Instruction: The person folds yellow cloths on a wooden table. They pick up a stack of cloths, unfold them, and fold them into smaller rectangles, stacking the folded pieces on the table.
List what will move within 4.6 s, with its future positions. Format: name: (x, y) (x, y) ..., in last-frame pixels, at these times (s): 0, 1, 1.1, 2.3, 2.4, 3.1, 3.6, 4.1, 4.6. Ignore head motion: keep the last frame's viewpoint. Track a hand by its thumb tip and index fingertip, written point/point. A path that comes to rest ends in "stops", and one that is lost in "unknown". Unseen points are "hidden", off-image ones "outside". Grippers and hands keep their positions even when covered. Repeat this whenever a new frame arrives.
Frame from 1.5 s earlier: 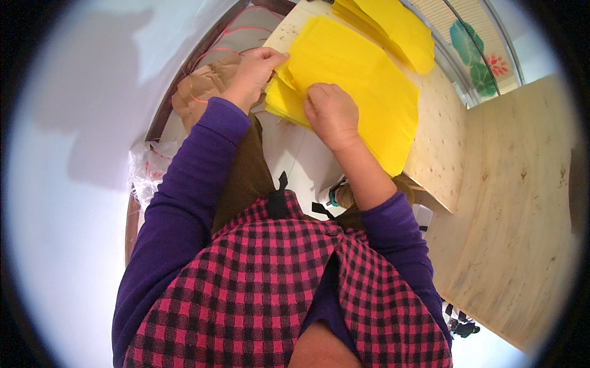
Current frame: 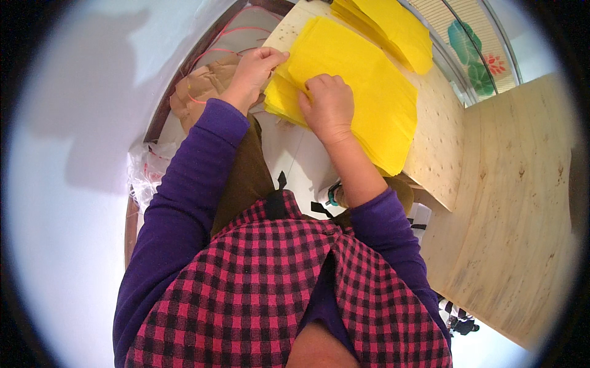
stack of yellow cloths: (350, 86) (355, 84) (355, 84) (359, 94) (359, 96) (374, 97) (372, 89) (361, 95) (382, 86)
left hand: (287, 53)/(284, 60) (297, 74)/(281, 68) (296, 75)/(282, 68) (277, 75)/(280, 76) (280, 71)/(280, 76) (329, 40)/(326, 41) (315, 34)/(316, 33) (281, 68)/(281, 65) (318, 13)/(323, 13)
right hand: (302, 96)/(310, 88) (346, 69)/(356, 77) (347, 69)/(357, 75) (315, 139)/(321, 128) (323, 159)/(327, 152) (347, 140)/(322, 128) (406, 137)/(397, 126) (389, 145)/(384, 137) (430, 128)/(426, 121)

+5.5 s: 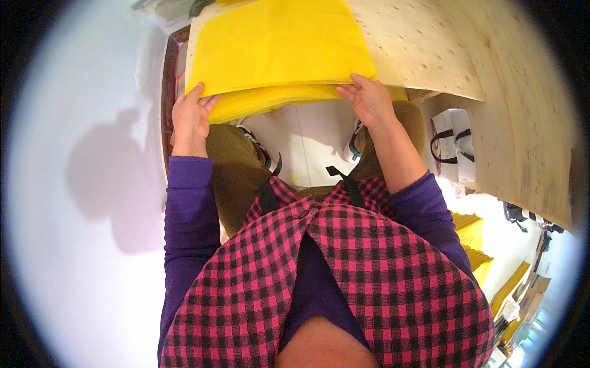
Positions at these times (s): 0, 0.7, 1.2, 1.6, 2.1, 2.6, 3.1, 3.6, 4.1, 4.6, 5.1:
left hand: (200, 82)/(203, 79) (247, 86)/(232, 61) (286, 71)/(291, 55) (283, 61)/(285, 51) (286, 57)/(286, 53) (288, 65)/(292, 55) (292, 92)/(287, 66) (207, 81)/(196, 74) (217, 91)/(199, 78) (213, 74)/(197, 67) (200, 73)/(189, 69)
right hand: (353, 73)/(347, 69) (355, 65)/(347, 62) (350, 51)/(338, 48) (340, 79)/(346, 62) (328, 87)/(326, 74) (332, 82)/(331, 78) (345, 109)/(348, 98) (352, 58)/(367, 45) (355, 57)/(367, 40) (358, 44)/(363, 38) (372, 41)/(377, 40)

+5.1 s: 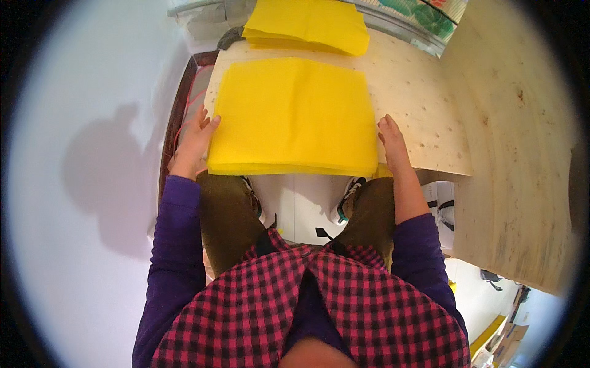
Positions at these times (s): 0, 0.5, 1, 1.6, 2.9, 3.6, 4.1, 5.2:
left hand: (218, 116)/(206, 105) (227, 121)/(216, 102) (224, 112)/(217, 103) (230, 104)/(219, 105) (217, 98)/(222, 94) (224, 88)/(223, 84) (217, 92)/(207, 80) (251, 91)/(251, 86)
right hand: (380, 118)/(384, 114) (367, 117)/(370, 107) (364, 123)/(370, 107) (363, 124)/(371, 108) (381, 102)/(366, 101) (376, 101)/(364, 97) (380, 105)/(375, 100) (346, 89)/(350, 85)

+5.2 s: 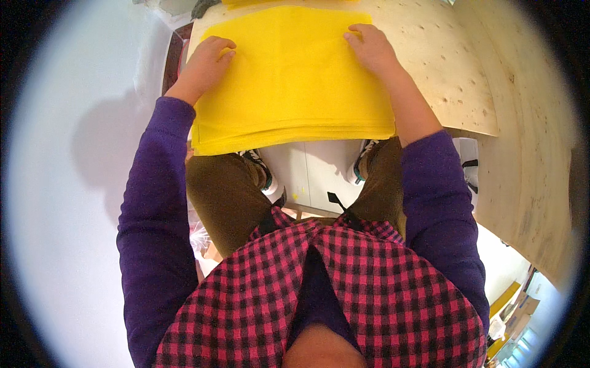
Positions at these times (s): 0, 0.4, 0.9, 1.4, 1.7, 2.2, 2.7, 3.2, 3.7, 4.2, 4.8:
stack of yellow cloths: (289, 75) (289, 74) (289, 74) (289, 75) (291, 75) (290, 75) (290, 73) (287, 71) (287, 69) (289, 61) (289, 61)
left hand: (231, 56)/(232, 49) (222, 64)/(222, 57) (216, 72)/(217, 65) (211, 86)/(214, 77) (220, 79)/(221, 70) (209, 90)/(212, 83) (208, 99)/(211, 93) (206, 85)/(211, 78) (209, 85)/(213, 78) (211, 91)/(217, 79) (243, 155)/(248, 141)
right hand: (348, 36)/(352, 31) (351, 42)/(357, 38) (354, 46)/(357, 42) (359, 53)/(361, 48) (353, 56)/(355, 50) (359, 58)/(360, 52) (356, 68)/(358, 62) (345, 70)/(348, 65) (345, 69)/(347, 65) unknown

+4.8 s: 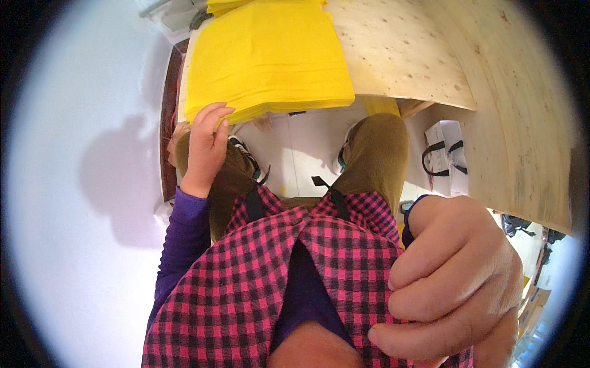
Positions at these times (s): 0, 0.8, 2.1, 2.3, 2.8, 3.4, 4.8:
left hand: (224, 121)/(229, 109) (228, 129)/(231, 118) (277, 70)/(282, 53) (280, 68)/(282, 50) (278, 83)/(282, 66) (277, 78)/(282, 59) (288, 74)/(289, 59)
right hand: (486, 337)/(477, 336) (378, 70)/(363, 59) (422, 28)/(404, 22) (368, 45)/(361, 46) (349, 56)/(347, 55) (341, 63)/(341, 62) (339, 72)/(340, 73)

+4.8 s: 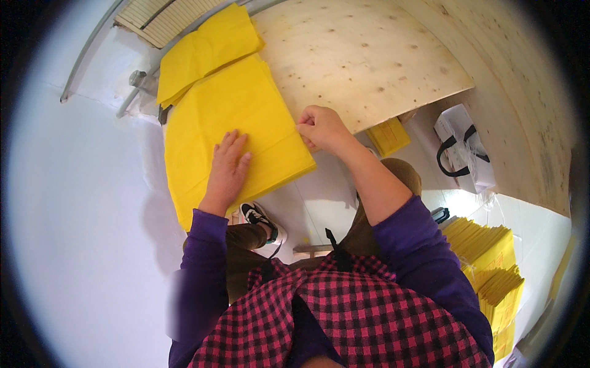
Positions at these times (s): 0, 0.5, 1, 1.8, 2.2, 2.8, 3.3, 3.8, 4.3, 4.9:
right hand: (298, 126)/(300, 126) (298, 125)/(301, 122) (298, 125)/(300, 124) (297, 133)/(302, 128) (298, 133)/(303, 128) (297, 133)/(303, 128) (295, 130)/(302, 121) (292, 126)/(285, 111) (283, 120)/(281, 116) (278, 119)/(277, 115)

